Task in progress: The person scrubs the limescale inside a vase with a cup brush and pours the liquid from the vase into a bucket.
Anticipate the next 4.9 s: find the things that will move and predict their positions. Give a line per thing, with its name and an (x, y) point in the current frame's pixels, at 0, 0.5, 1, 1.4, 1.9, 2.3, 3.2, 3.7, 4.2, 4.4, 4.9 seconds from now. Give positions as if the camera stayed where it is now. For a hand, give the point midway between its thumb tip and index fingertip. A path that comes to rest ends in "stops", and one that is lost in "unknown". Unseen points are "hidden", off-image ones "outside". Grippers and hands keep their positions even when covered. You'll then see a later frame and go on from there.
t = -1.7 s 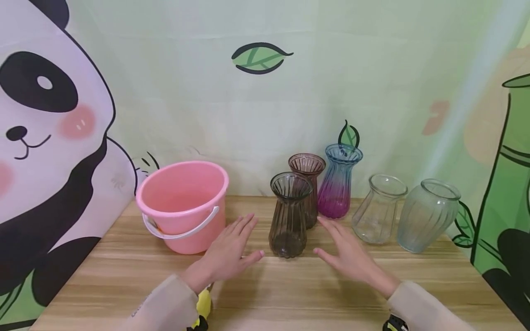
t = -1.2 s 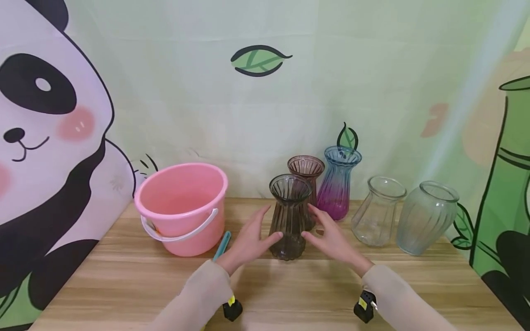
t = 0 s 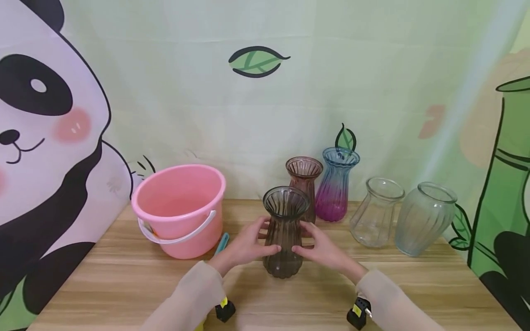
smoky gray ribbed glass vase: (284, 234) (283, 245) (282, 255) stops
cup brush with yellow sponge and blue handle: (217, 256) (217, 256) (217, 256) (217, 256) (217, 256) (217, 256) (222, 266) (222, 237) (206, 216) (193, 201) (203, 189)
left hand: (274, 226) (273, 237) (272, 247) (260, 248) (232, 246) (236, 234) (253, 214) (230, 171) (159, 175) (132, 175) (128, 168)
right hand: (288, 229) (287, 239) (286, 249) (286, 249) stops

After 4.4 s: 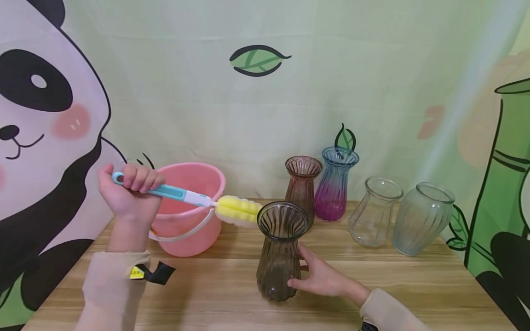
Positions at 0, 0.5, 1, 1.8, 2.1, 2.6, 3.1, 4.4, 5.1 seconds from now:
cup brush with yellow sponge and blue handle: (194, 198) (204, 187) (235, 191) (262, 190) hidden hidden (287, 247) hidden (284, 243)
left hand: (132, 172) (128, 165) (175, 146) (249, 133) (263, 143) (275, 172) (284, 197) (279, 160) (279, 195)

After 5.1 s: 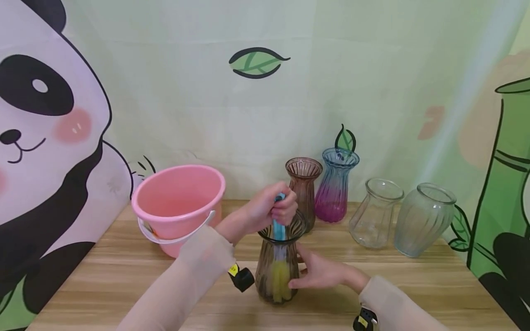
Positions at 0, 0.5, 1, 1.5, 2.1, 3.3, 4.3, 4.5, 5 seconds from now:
cup brush with yellow sponge and blue handle: (280, 247) (280, 243) (276, 212) (280, 236) (280, 250) (277, 232) (277, 248) (277, 233) (276, 216)
left hand: (279, 197) (280, 189) (271, 155) (279, 186) (280, 195) (275, 181) (276, 194) (277, 181) (275, 162)

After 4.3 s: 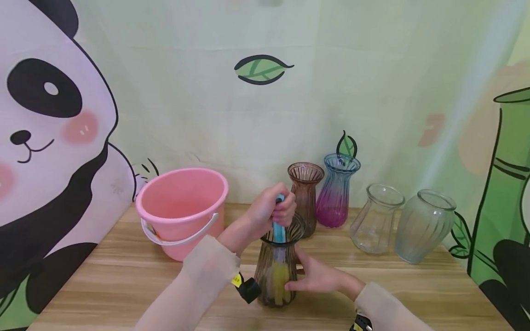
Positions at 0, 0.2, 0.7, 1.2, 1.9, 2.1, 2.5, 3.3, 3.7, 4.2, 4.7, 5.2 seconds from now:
cup brush with yellow sponge and blue handle: (280, 251) (280, 236) (279, 219) (281, 252) (282, 252) (283, 236) (278, 219) (280, 252) (283, 238) (280, 218) (282, 253) (281, 252)
left hand: (279, 198) (280, 185) (278, 166) (284, 198) (283, 196) (284, 185) (275, 166) (280, 196) (284, 185) (279, 164) (281, 199) (281, 200)

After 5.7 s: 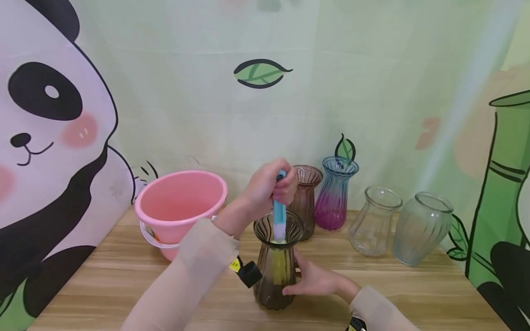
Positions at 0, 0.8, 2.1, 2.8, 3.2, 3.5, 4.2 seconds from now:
cup brush with yellow sponge and blue handle: (279, 231) (262, 197) (187, 236) (222, 252) (199, 274) (201, 275) (209, 271)
left hand: (279, 178) (238, 142) (201, 173) (255, 214) (252, 226) (251, 237) (259, 222)

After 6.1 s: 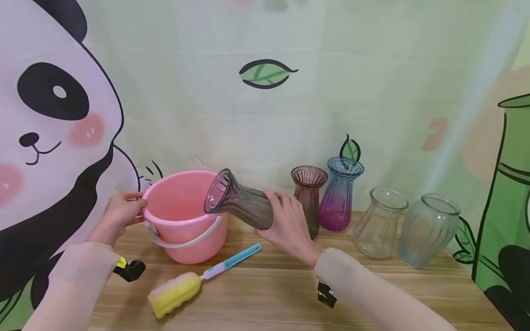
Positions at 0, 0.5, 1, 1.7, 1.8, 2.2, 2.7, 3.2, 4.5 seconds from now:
smoky gray ribbed glass vase: (244, 202) (245, 177) (246, 169) (234, 173) (239, 180) (257, 201) (268, 198) (267, 203) (266, 202)
right hand: (257, 209) (248, 174) (250, 168) (245, 183) (246, 187) (259, 202) (286, 215) (317, 213) (305, 190)

